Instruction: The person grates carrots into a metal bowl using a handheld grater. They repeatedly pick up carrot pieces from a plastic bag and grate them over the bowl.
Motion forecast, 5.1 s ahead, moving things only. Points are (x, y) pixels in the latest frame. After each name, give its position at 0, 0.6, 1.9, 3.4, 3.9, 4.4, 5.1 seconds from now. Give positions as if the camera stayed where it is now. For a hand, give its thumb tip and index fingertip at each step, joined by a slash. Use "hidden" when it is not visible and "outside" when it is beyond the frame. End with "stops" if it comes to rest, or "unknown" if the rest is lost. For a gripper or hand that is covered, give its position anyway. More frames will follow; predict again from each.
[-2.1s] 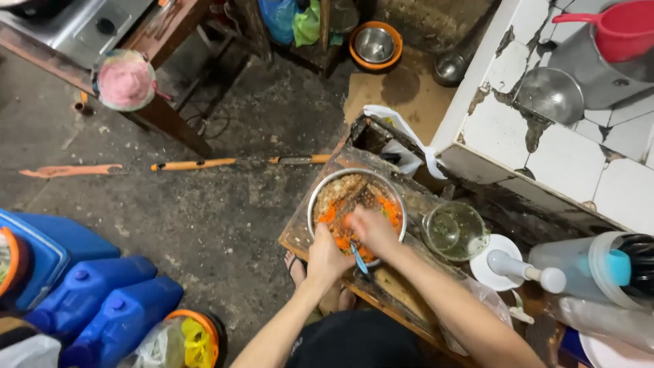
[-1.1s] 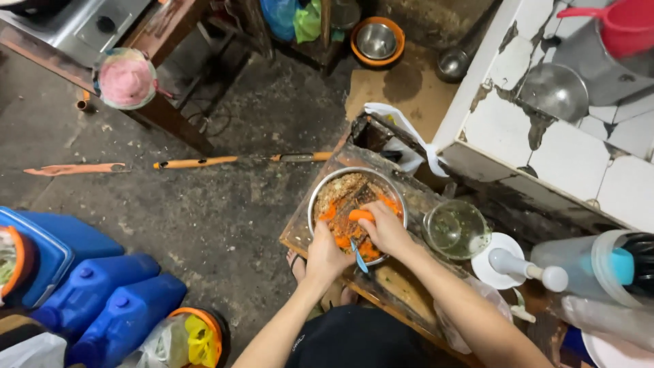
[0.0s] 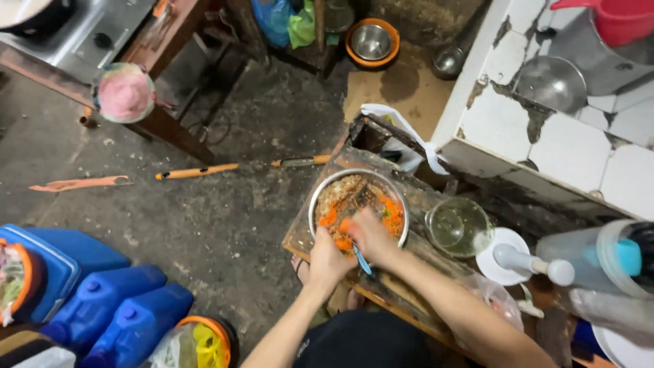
carrot piece: (346, 226) (349, 223) (355, 209) (356, 210) (348, 216) (357, 223) (369, 242)
left hand: (361, 256)/(332, 233) (360, 255)/(331, 229) (359, 251)/(331, 233) (362, 252)/(333, 226) (362, 253)/(333, 226) (360, 255)/(334, 220) (341, 269)/(318, 224)
right hand: (348, 231)/(353, 231) (348, 228)/(353, 229) (351, 220)/(357, 217) (348, 214)/(356, 214) (348, 213)/(359, 214) (350, 221)/(357, 222) (357, 240)/(362, 238)

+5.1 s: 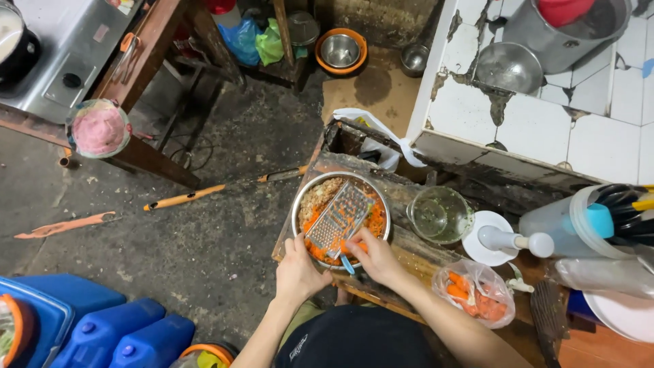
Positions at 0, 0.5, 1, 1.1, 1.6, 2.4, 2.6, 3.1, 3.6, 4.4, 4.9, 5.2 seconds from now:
flat metal grater: (339, 218) (340, 215) (342, 214) (338, 213) (342, 213) (349, 215) (349, 208) (348, 210) (353, 212) (354, 211) (350, 207) (351, 213)
carrot piece: (355, 246) (347, 226) (339, 238) (345, 218) (340, 231) (344, 231) (339, 232) (346, 216) (346, 229) (343, 228) (339, 224) (346, 216)
left hand: (331, 277)/(303, 236) (343, 267)/(316, 236) (347, 261)/(317, 231) (347, 260)/(317, 231) (346, 260)/(317, 230) (349, 264)/(321, 233) (349, 264)/(322, 235) (350, 266)/(323, 238) (353, 266)/(323, 237) (353, 263)/(325, 237) (352, 260)/(324, 231) (352, 260)/(323, 230)
right hand: (343, 246)/(348, 244) (343, 233)/(348, 226) (334, 231)/(346, 231) (338, 222)/(348, 222) (335, 225)/(348, 226) (336, 227)/(352, 229) (331, 230)/(350, 231) (332, 228)/(354, 232) (335, 226)/(360, 230) (337, 225)/(354, 224) (339, 234)/(350, 228) (340, 224)/(353, 222)

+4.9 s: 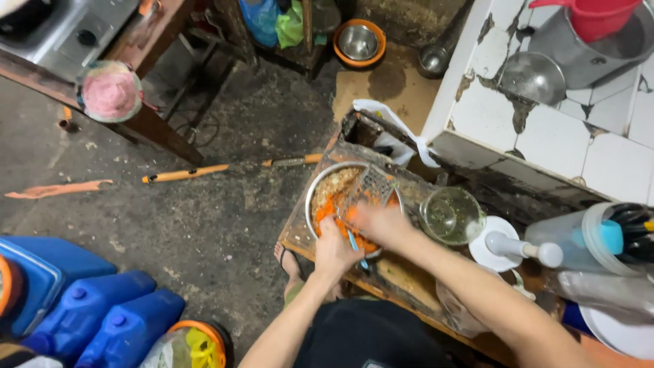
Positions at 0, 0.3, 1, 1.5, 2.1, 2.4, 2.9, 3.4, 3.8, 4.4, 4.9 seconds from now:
carrot piece: (354, 214) (361, 207) (350, 221) (360, 208) (361, 212) (362, 214) (357, 218) (387, 181) (367, 204) (370, 207) (360, 220)
left hand: (363, 251)/(337, 219) (363, 251)/(337, 218) (363, 250)/(338, 219) (363, 251)/(337, 219) (363, 252)/(340, 220) (364, 254)/(341, 220) (365, 254)/(339, 224) (362, 239)/(330, 204) (367, 246)/(342, 214) (368, 249)/(344, 220) (371, 251)/(346, 221)
right hand: (353, 223)/(364, 219) (355, 214)/(368, 213) (350, 219)/(364, 217) (349, 218)/(362, 218) (351, 221)/(366, 221) (354, 217)/(368, 218) (354, 219)/(367, 218) (379, 183)/(383, 181) (369, 211)/(366, 204) (368, 218)/(367, 214) (364, 220)/(366, 217)

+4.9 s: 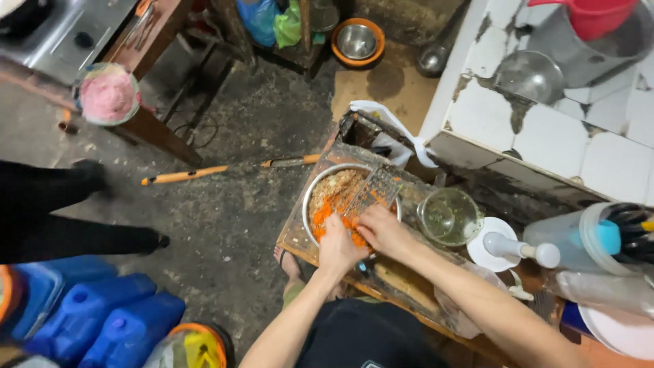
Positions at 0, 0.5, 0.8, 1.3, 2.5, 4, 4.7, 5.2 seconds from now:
flat metal grater: (372, 199) (369, 201) (372, 201) (374, 201) (377, 203) (369, 209) (362, 218) (364, 215)
carrot piece: (357, 222) (364, 197) (360, 218) (363, 218) (370, 220) (391, 188) (375, 202) (386, 189)
left hand: (368, 253)/(343, 223) (366, 251)/(343, 222) (371, 252)/(344, 221) (374, 249)/(346, 222) (380, 251)/(347, 223) (363, 259)/(340, 228) (365, 267)/(335, 235) (360, 267)/(332, 234)
right hand: (361, 222)/(363, 219) (359, 214)/(363, 214) (364, 219)/(369, 219) (365, 219)/(370, 219) (368, 208)/(376, 209) (386, 186)/(392, 185) (374, 205)/(379, 201) (374, 193)/(381, 193)

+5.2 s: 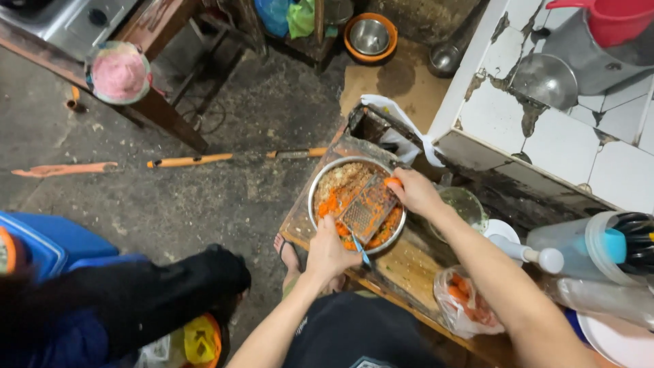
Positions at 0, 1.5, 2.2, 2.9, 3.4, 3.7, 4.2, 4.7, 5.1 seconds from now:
flat metal grater: (369, 208) (357, 211) (361, 217) (347, 218) (316, 219) (351, 207) (378, 209) (378, 202) (379, 202)
carrot piece: (392, 183) (380, 196) (367, 221) (350, 225) (328, 231) (374, 206) (378, 216) (370, 215) (367, 217)
left hand: (363, 259)/(336, 225) (343, 264)/(326, 222) (351, 265)/(334, 218) (343, 274)/(314, 236) (316, 275)/(283, 240) (349, 259)/(321, 216) (370, 252)/(350, 209) (374, 255)/(348, 214) (373, 251)/(345, 212)
right hand: (380, 187)/(387, 187) (374, 205)/(381, 202) (372, 213)/(379, 213) (346, 233)/(353, 232) (327, 238)/(328, 225) (361, 217)/(368, 217) (374, 209)/(379, 211) (363, 216)/(369, 215) (359, 211)/(366, 212)

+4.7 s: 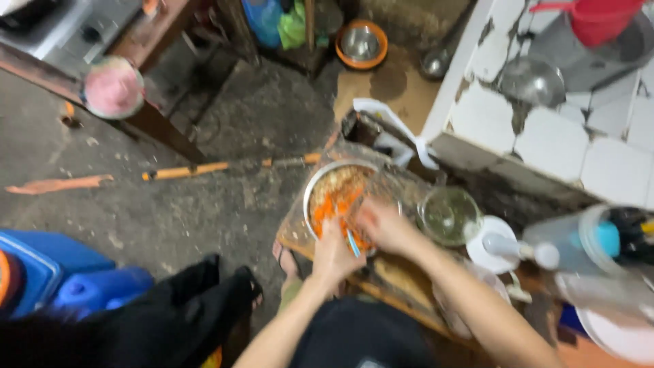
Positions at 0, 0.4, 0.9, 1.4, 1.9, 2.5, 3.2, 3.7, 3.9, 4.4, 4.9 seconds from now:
carrot piece: (364, 218) (361, 220) (374, 194) (352, 224) (359, 210) (353, 222) (362, 205) (368, 204) (368, 202) (356, 219) (364, 214)
right hand: (357, 218)/(363, 218) (353, 214)/(360, 215) (362, 205)/(370, 207) (354, 216)/(360, 218) (352, 214)/(360, 217) (354, 215)/(361, 218) (352, 213)/(360, 216) (359, 206)/(368, 210) (356, 206)/(363, 209) (354, 214)/(362, 217) (360, 216)/(366, 216)

